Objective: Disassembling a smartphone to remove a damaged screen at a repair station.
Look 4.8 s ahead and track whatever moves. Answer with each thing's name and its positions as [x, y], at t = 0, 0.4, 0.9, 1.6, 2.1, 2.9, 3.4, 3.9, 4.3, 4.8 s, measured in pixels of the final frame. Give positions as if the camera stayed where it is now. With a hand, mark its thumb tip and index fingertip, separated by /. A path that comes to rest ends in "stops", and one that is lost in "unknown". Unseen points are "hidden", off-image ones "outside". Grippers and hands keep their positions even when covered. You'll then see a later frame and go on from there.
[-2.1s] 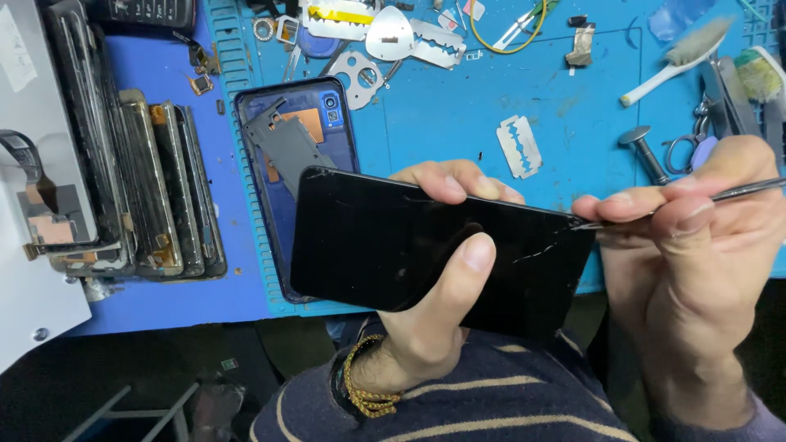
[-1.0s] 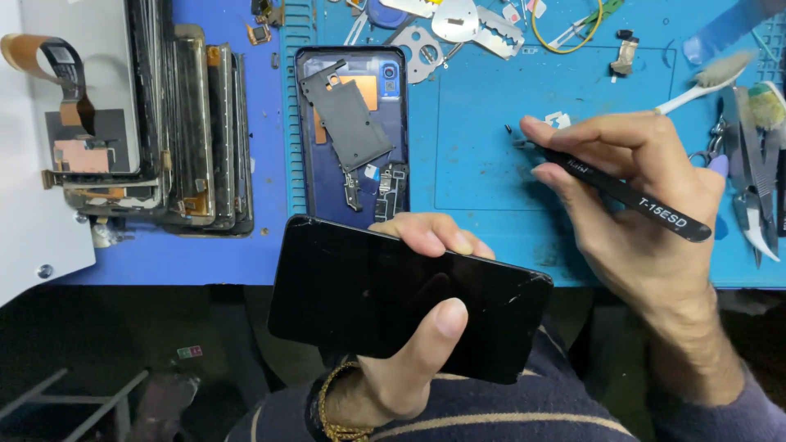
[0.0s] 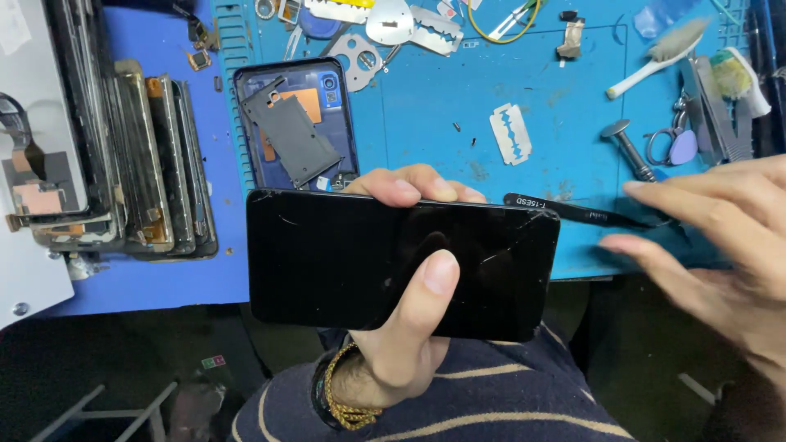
black smartphone with cracked screen: [402, 264] [437, 258] [449, 255] [446, 264] [451, 260] [456, 236] [440, 228] [436, 241] [438, 257] [441, 265]
thin translucent blue plastic pry sheet: hidden [676, 201] [676, 201] [676, 201] [695, 212] [773, 234] [625, 234] [598, 237] [586, 237] [606, 242]
left hand: [450, 266]/[416, 204] [490, 262]/[470, 196] [496, 252]/[482, 185] [497, 267]/[487, 173] [499, 260]/[488, 172] [498, 237]/[488, 160] [512, 225]/[485, 168] [530, 234]/[492, 197] [534, 240]/[498, 204] [541, 245]/[510, 213]
right hand: [628, 228]/[645, 189] outside outside [689, 238]/[718, 209] [703, 232]/[730, 199] [731, 224]/[751, 202] [625, 229]/[651, 222] [601, 251]/[619, 234] [596, 260]/[613, 230] [600, 236]/[616, 217]

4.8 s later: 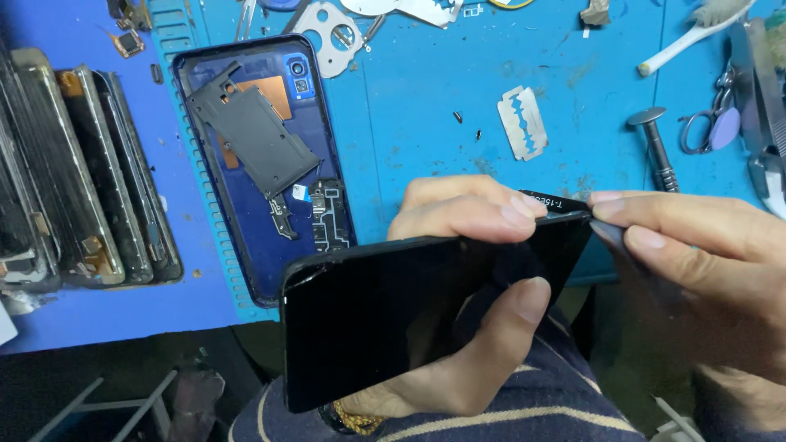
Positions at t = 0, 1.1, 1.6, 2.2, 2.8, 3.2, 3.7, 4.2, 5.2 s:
black smartphone with cracked screen: [420, 307] [427, 288] [442, 297] [442, 300] [443, 287] [442, 265] [431, 239] [484, 236] [506, 233]
thin translucent blue plastic pry sheet: [618, 243] [654, 227] [591, 229] [583, 232] [569, 224] hidden hidden hidden hidden
left hand: [544, 280]/[505, 243] [522, 276]/[492, 232] [535, 285]/[523, 250] [536, 289]/[523, 255] [538, 281]/[529, 254] [532, 271]/[529, 210] [244, 290]/[479, 92] [313, 296]/[543, 155] [361, 302]/[555, 149]
right hand: [612, 239]/[635, 224] [623, 250]/[654, 206] [603, 242]/[597, 224] [607, 256]/[595, 230] [601, 250]/[594, 228] [594, 246]/[597, 225] [607, 281]/[613, 228] [594, 256]/[600, 237] [603, 256]/[611, 246]

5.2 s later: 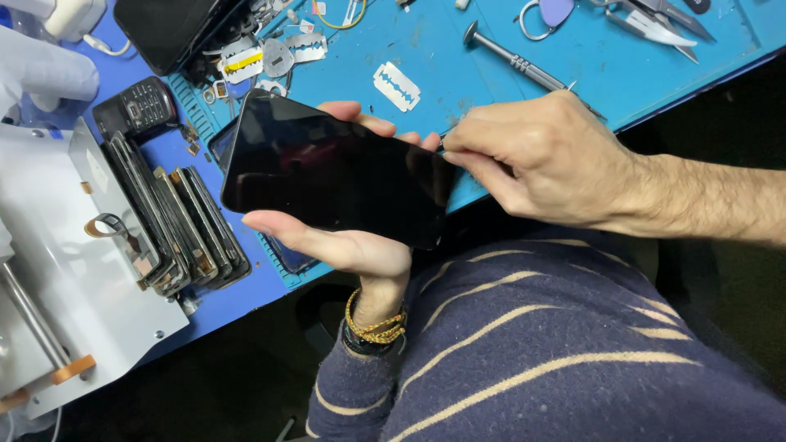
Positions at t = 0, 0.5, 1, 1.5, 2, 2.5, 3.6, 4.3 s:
left hand: [245, 223]/[351, 113] [240, 222]/[349, 111] [245, 215]/[364, 116] [243, 216]/[367, 114] [230, 217]/[351, 113] [236, 203]/[361, 114] [232, 200]/[363, 114] [231, 231]/[345, 126]
right hand: [457, 166]/[459, 157] [460, 166]/[461, 160] [465, 168]/[463, 160] [465, 174]/[464, 165] [464, 175]/[459, 163] [457, 179]/[462, 172] [459, 186]/[457, 172] [454, 170]/[455, 165]

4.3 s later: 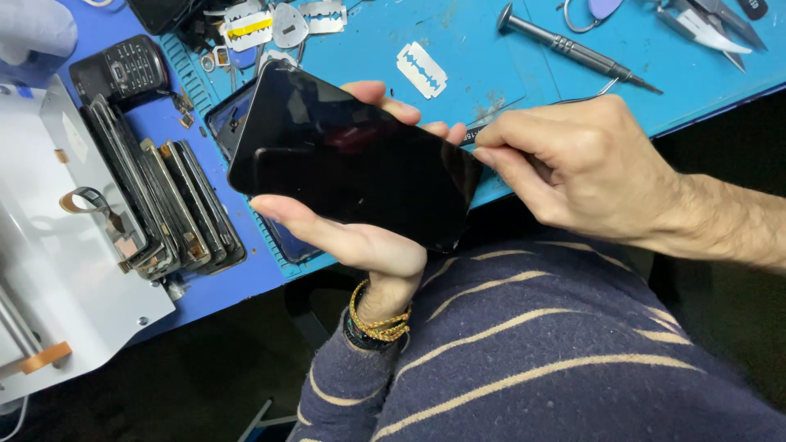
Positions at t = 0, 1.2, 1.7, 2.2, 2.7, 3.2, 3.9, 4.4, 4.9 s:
black smartphone with cracked screen: [356, 157] [333, 144] [343, 154] [350, 147] [335, 130] [340, 129] [351, 124] [347, 126] [363, 130]
thin translucent blue plastic pry sheet: hidden [547, 160] [548, 176] [550, 182] hidden hidden hidden [486, 160] [491, 169]
left hand: [249, 209]/[376, 104] [214, 176]/[328, 95] [227, 160]/[333, 96] [247, 146]/[345, 87] [234, 187]/[373, 95] [232, 173]/[376, 93] [238, 151]/[388, 88] [239, 151]/[388, 80] [247, 150]/[399, 85]
right hand: [485, 160]/[486, 154] [511, 162]/[501, 172] [509, 178]/[502, 189] [508, 186]/[502, 201] [479, 139]/[478, 138] [479, 141]/[477, 145] [488, 150]/[488, 156] [493, 154]/[497, 165] [491, 158]/[501, 175]

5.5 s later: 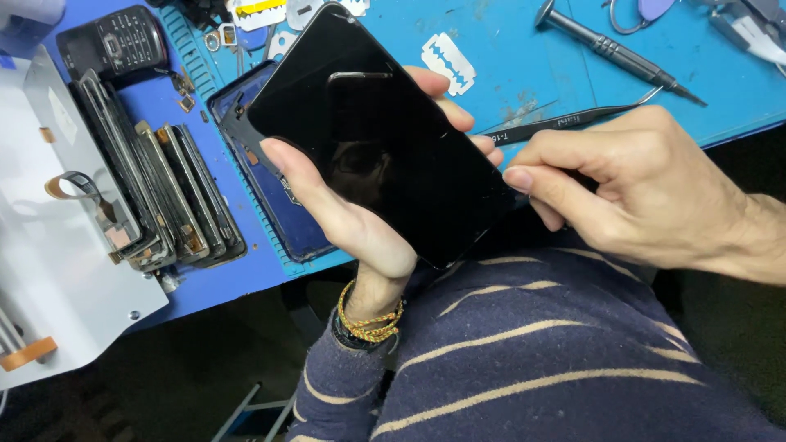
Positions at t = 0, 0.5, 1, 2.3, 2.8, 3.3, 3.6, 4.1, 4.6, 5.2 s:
black smartphone with cracked screen: [382, 136] [388, 141] [401, 143] [390, 147] [365, 145] [361, 160] [370, 157] [355, 150] [355, 154] [348, 160]
thin translucent blue plastic pry sheet: [515, 190] [533, 187] [519, 210] hidden hidden hidden hidden hidden hidden hidden
left hand: [258, 155]/[436, 109] [269, 156]/[438, 115] [284, 149]/[459, 114] [268, 145]/[429, 91] [257, 145]/[398, 86] [254, 138]/[411, 105] [262, 130]/[426, 104] [257, 156]/[388, 83] [249, 148]/[402, 105] [212, 136]/[263, 15]
right hand: [522, 185]/[529, 200] [542, 175]/[535, 182] [531, 204]/[522, 206] [510, 145]/[510, 170] [487, 134]/[485, 152] [480, 171]/[494, 170] [477, 164]/[484, 163] [470, 122]/[472, 129] [467, 130]/[474, 132] [463, 143]/[472, 140]

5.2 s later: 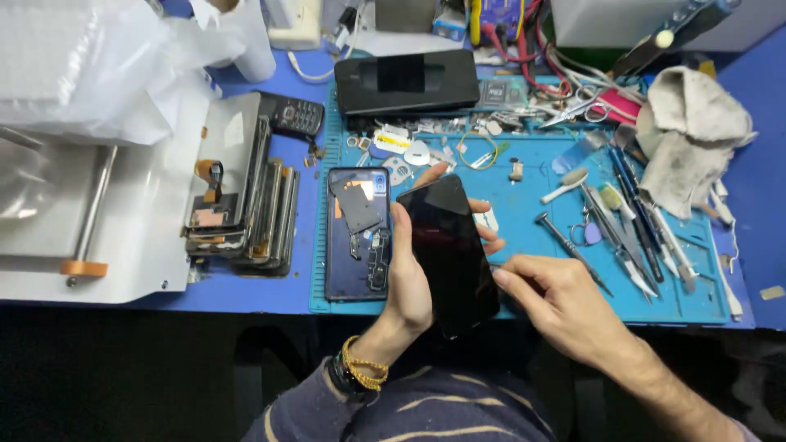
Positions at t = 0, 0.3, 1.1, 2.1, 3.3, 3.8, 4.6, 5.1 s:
black smartphone with cracked screen: [450, 255] [447, 255] [448, 253] [457, 254] [457, 251] [459, 247] [466, 254] [471, 259]
thin translucent blue plastic pry sheet: hidden hidden hidden hidden [506, 276] [516, 260] [515, 274] hidden
left hand: [388, 205]/[438, 166] [385, 199]/[447, 172] [373, 211]/[431, 175] [380, 225]/[436, 185] [389, 207]/[451, 192] [376, 222]/[434, 194] [403, 209]/[462, 195] [425, 210]/[479, 203]
right hand: [503, 280]/[505, 282] [497, 277]/[501, 277] [501, 264]/[497, 269] [508, 254]/[502, 256] [512, 276]/[510, 285] [523, 255]/[521, 268] [521, 271]/[516, 282] [515, 272]/[513, 286]

